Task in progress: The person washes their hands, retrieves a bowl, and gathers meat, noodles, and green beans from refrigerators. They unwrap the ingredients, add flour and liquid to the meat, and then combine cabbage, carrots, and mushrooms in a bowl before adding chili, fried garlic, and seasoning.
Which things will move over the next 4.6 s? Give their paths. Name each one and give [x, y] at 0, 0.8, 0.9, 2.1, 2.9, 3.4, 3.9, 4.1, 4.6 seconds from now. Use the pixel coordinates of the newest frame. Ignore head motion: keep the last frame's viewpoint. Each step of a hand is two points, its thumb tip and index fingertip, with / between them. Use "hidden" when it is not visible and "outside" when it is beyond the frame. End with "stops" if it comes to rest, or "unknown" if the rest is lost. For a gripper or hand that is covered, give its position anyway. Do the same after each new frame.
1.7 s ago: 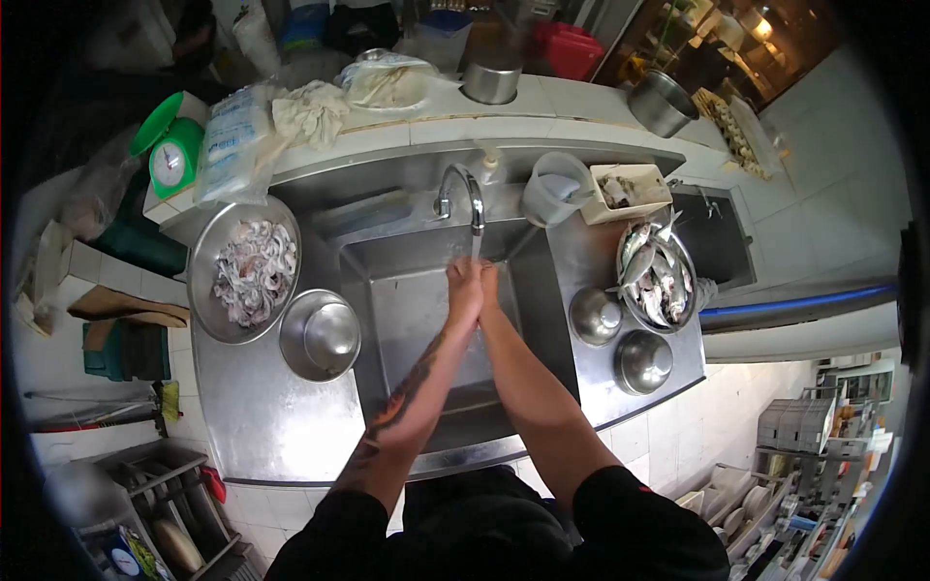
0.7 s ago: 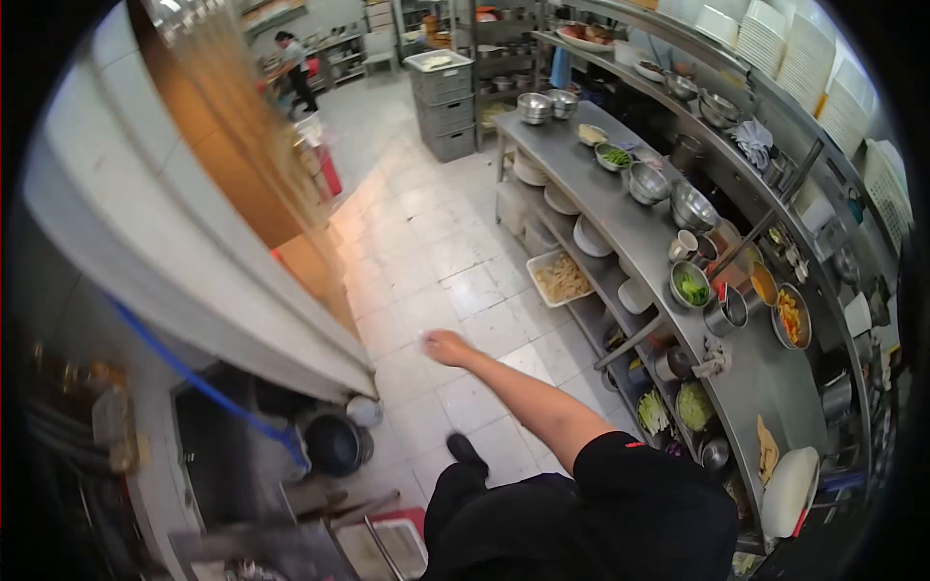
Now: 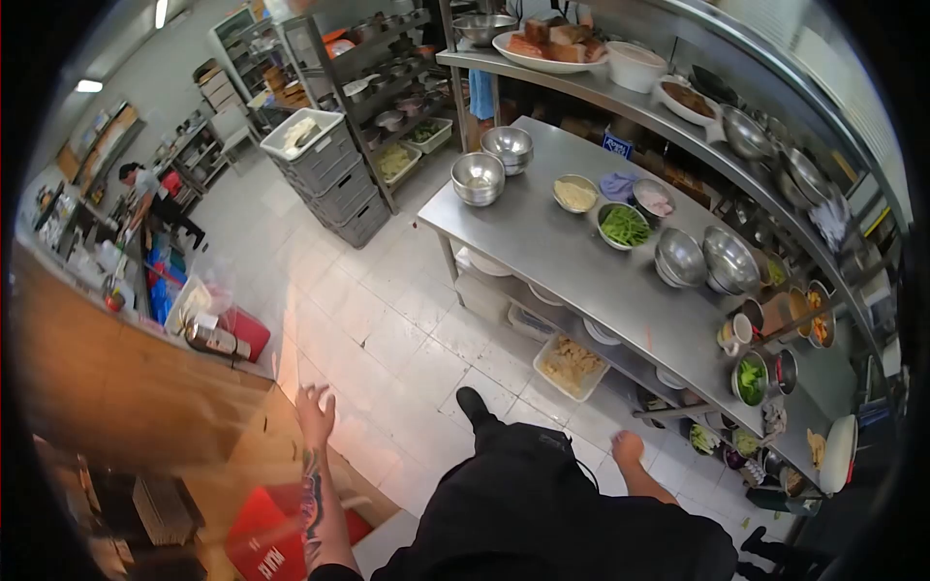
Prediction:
small steel bowl: [477, 173] [477, 159] [478, 162] [474, 297] [474, 131] [449, 106] [432, 121] [418, 126] [412, 126]
left hand: [333, 399]/[326, 388] [284, 252]/[284, 253] [298, 201]/[298, 202] [392, 124]/[395, 126] [438, 107]/[438, 108] [439, 97]/[441, 94] [391, 126]/[386, 127] [386, 134]/[381, 136] [390, 130]/[388, 131]
right hand: [614, 435]/[617, 435] [506, 159]/[508, 155] [507, 165]/[511, 161] [467, 297]/[474, 310] [472, 126]/[473, 129] [455, 105]/[457, 106] [439, 117]/[439, 118] [425, 122]/[425, 123] [418, 122]/[418, 123]

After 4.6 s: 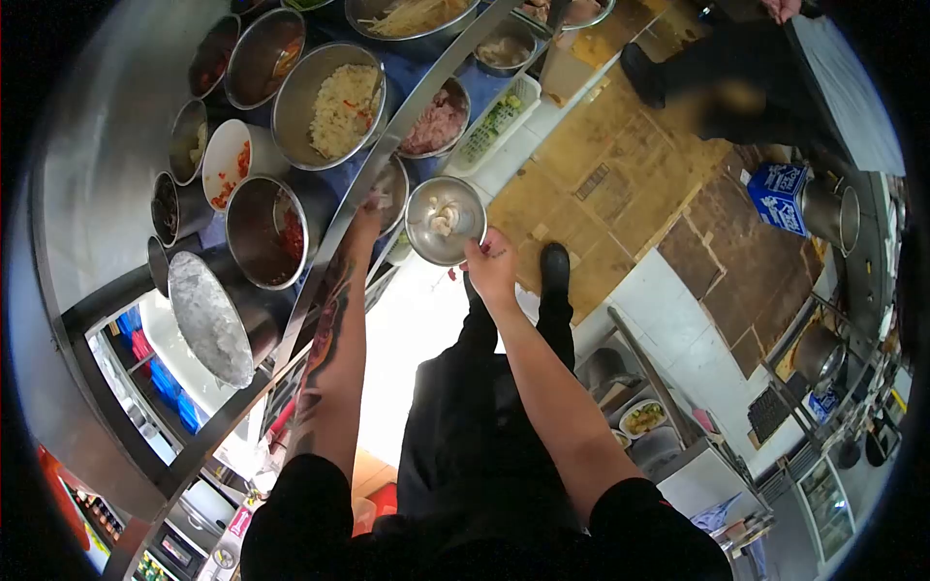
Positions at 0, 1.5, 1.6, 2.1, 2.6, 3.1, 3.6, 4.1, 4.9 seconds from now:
small steel bowl: [445, 221] [183, 299] [182, 300] [304, 268] [326, 351] [456, 482] outside [540, 573] [566, 499]
handful of white flour: hidden hidden hidden [242, 304] [244, 355] [464, 489] outside [537, 579] [567, 500]
left hand: [377, 198]/[371, 188] [241, 286]/[231, 271] [230, 290]/[217, 275] [250, 303]/[234, 270] [258, 347]/[244, 306] [455, 475]/[484, 477] outside [532, 570]/[537, 573] [593, 459]/[600, 453]
right hand: [468, 237]/[469, 240] [171, 247]/[166, 229] [194, 242]/[189, 225] [388, 241]/[417, 243] [383, 331]/[382, 331] [473, 484]/[484, 476] outside [527, 571]/[537, 569] [557, 503]/[560, 499]

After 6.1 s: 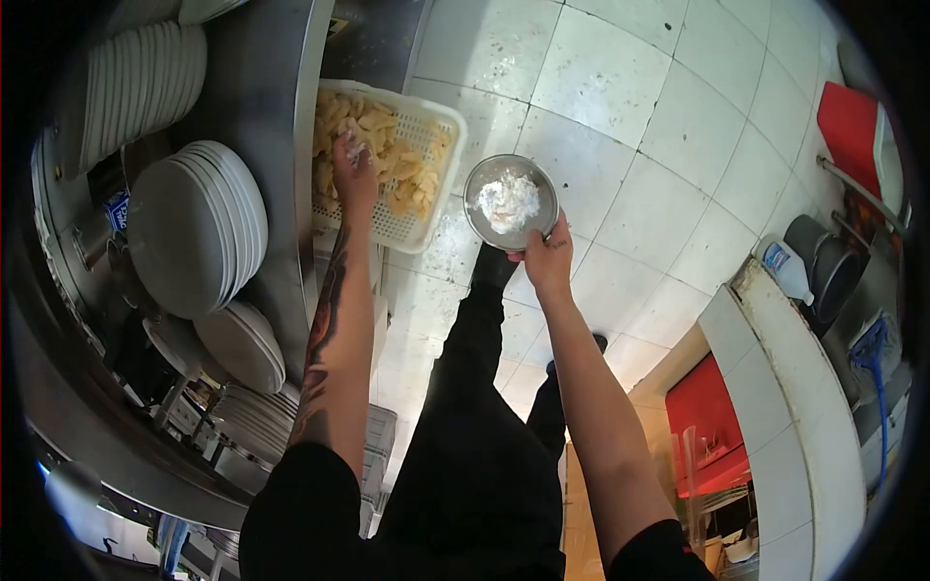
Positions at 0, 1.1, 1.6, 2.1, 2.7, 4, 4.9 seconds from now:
small steel bowl: [510, 202] outside [164, 489] [165, 494] [165, 494] hidden hidden
medium steel bowl: [187, 499] [187, 499] [187, 499] [187, 499] [178, 466] [246, 434] [286, 410]
handful of white flour: [509, 202] outside [175, 502] [165, 499] [165, 499] hidden hidden
handful of pale yellow food pieces: [353, 145] outside [164, 487] [169, 495] [169, 495] hidden hidden
left hand: [373, 145]/[361, 131] [350, 550]/[337, 547] [319, 556]/[303, 554] [373, 542]/[363, 539] [403, 523]/[399, 519] [284, 403]/[287, 409] [275, 416]/[277, 415]
right hand: [536, 228]/[542, 199] outside [176, 493]/[163, 472] [220, 537]/[209, 525] [156, 470]/[148, 464] [253, 445]/[255, 433] [280, 410]/[273, 401]

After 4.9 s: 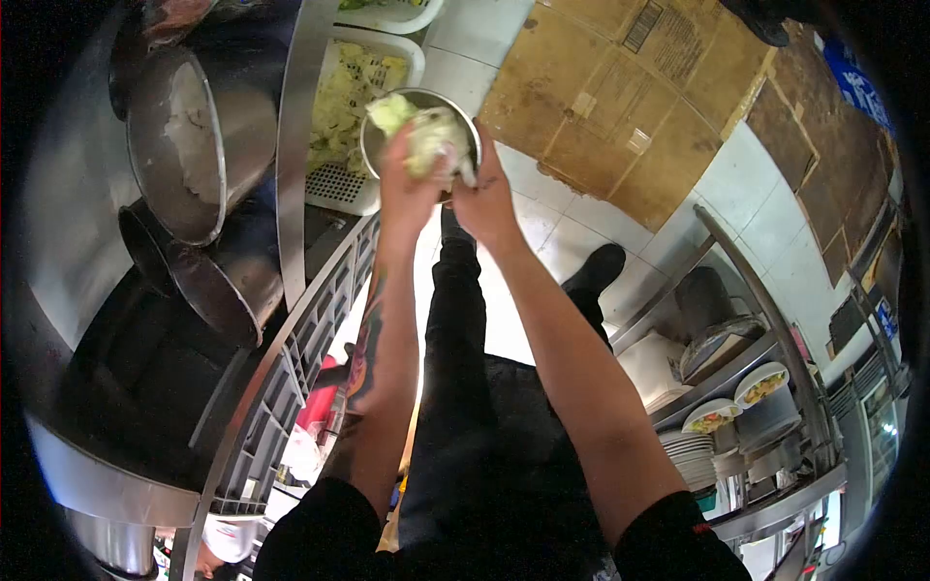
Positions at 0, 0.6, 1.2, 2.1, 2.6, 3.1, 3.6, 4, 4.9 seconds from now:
medium steel bowl: [420, 142] [465, 159] [432, 170] hidden hidden hidden hidden hidden hidden
handful of chopped cabbage: [421, 137] [462, 151] [432, 157] hidden hidden hidden hidden hidden hidden
left hand: [438, 155]/[410, 126] [364, 135]/[347, 126] [409, 197]/[399, 168] unknown
right hand: [458, 170]/[478, 124] [495, 183]/[502, 146] [467, 198]/[480, 145] unknown

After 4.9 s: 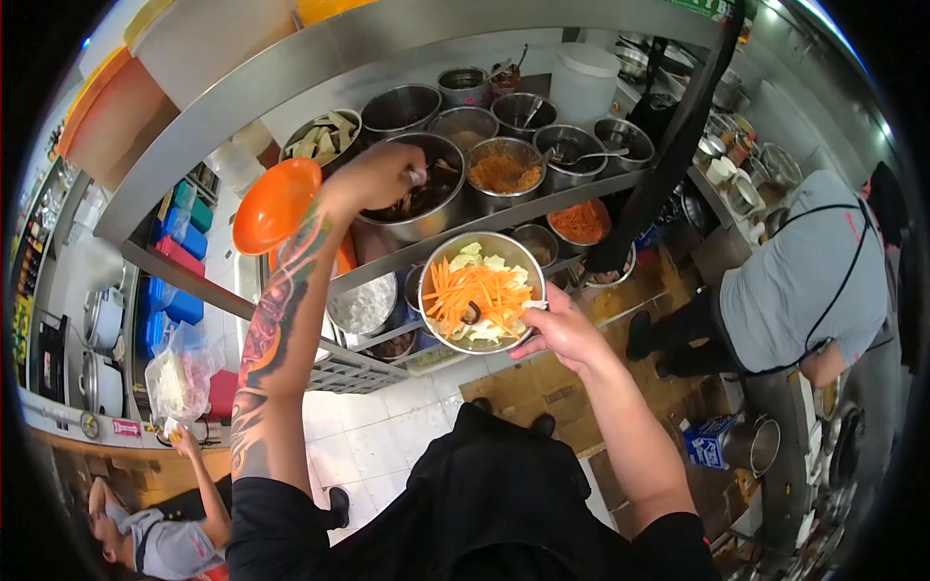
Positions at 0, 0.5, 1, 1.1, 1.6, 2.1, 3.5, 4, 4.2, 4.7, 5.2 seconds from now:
medium steel bowl: [482, 292] [480, 282] [508, 300] [513, 304] [483, 323] [482, 317] [474, 305] [467, 314] [468, 313] [473, 325] [454, 521]
handful of chopped cabbage: [484, 283] [482, 274] [507, 290] [515, 293] [483, 307] [486, 304] [476, 288] [469, 297] [470, 296] [477, 307] [477, 516]
handful of shredded carrots: [474, 295] [471, 280] [501, 300] [506, 303] [486, 330] [480, 320] [471, 308] [466, 316] [466, 316] [474, 327] [455, 518]
dark mushroom: [471, 312] [467, 298] [489, 326] [492, 330] [476, 331] [469, 331] [461, 318] [455, 327] [455, 326] hidden hidden
dark mushroom: hidden hidden [476, 307] [481, 311] [472, 318] [468, 321] [460, 308] [454, 317] [454, 316] hidden hidden
dark mushroom: hidden hidden [519, 308] [521, 313] [482, 350] [485, 346] [480, 337] [476, 346] [476, 345] [475, 355] hidden
pale fish cake slices: hidden hidden hidden hidden hidden hidden [477, 316] [473, 325] [473, 324] [475, 331] [469, 519]
left hand: [416, 177]/[422, 171] [461, 209]/[468, 210] [402, 180]/[420, 169] [423, 187]/[435, 175] [473, 339]/[487, 322] [446, 241]/[444, 235] [442, 262]/[441, 257] [419, 237]/[420, 235] [406, 236]/[407, 231] [460, 307]/[465, 296] [489, 384]/[502, 374]
right hand: [523, 311]/[512, 279] [520, 303]/[508, 274] [542, 319]/[531, 285] [544, 323]/[535, 289] [498, 346]/[505, 328] [492, 339]/[503, 325] [485, 324]/[494, 312] [480, 333]/[487, 319] [479, 332]/[488, 319] [483, 347]/[495, 333] [447, 541]/[464, 542]

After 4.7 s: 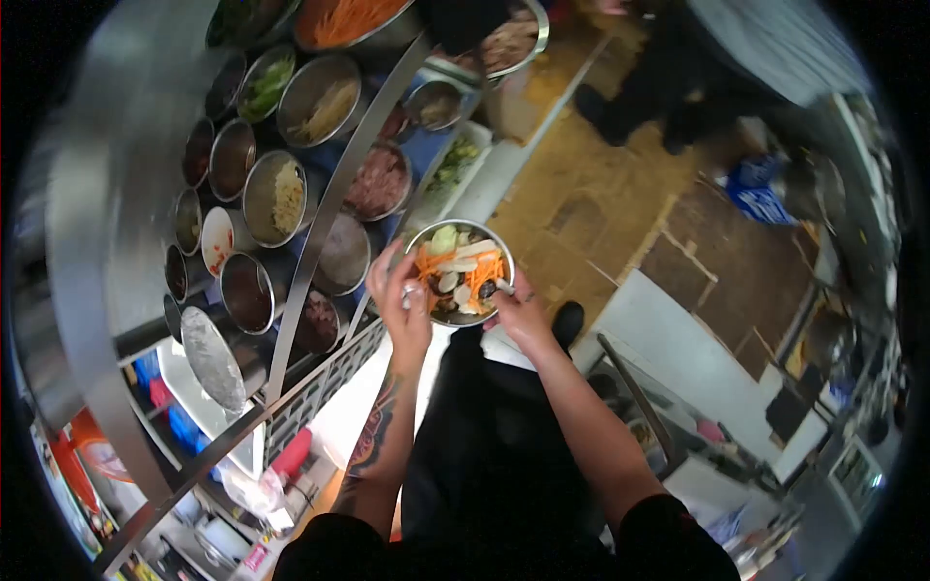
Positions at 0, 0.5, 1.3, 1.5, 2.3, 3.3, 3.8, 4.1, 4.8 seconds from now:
medium steel bowl: [459, 272] [589, 534] outside outside outside outside outside outside outside
white plate: hidden hidden hidden hidden hidden hidden hidden outside [648, 580]
handful of chopped cabbage: [446, 240] [612, 524] hidden hidden outside outside outside outside [648, 580]
handful of shredded carrots: [462, 272] [587, 530] outside outside outside outside outside outside outside
dark mushroom: [487, 289] hidden hidden hidden hidden [648, 554] hidden hidden hidden
pale fish cake slices: [465, 257] [598, 497] hidden hidden hidden [629, 561] hidden hidden hidden
left hand: [421, 277]/[414, 248] [534, 335]/[544, 309] [486, 530]/[497, 526] [443, 531]/[451, 526] [536, 560]/[538, 553] outside outside/[627, 578] outside outside
right hand: [495, 288]/[498, 252] [589, 541]/[606, 530] outside outside [596, 570]/[597, 566] [648, 535]/[651, 532] [621, 557]/[625, 557] outside outside

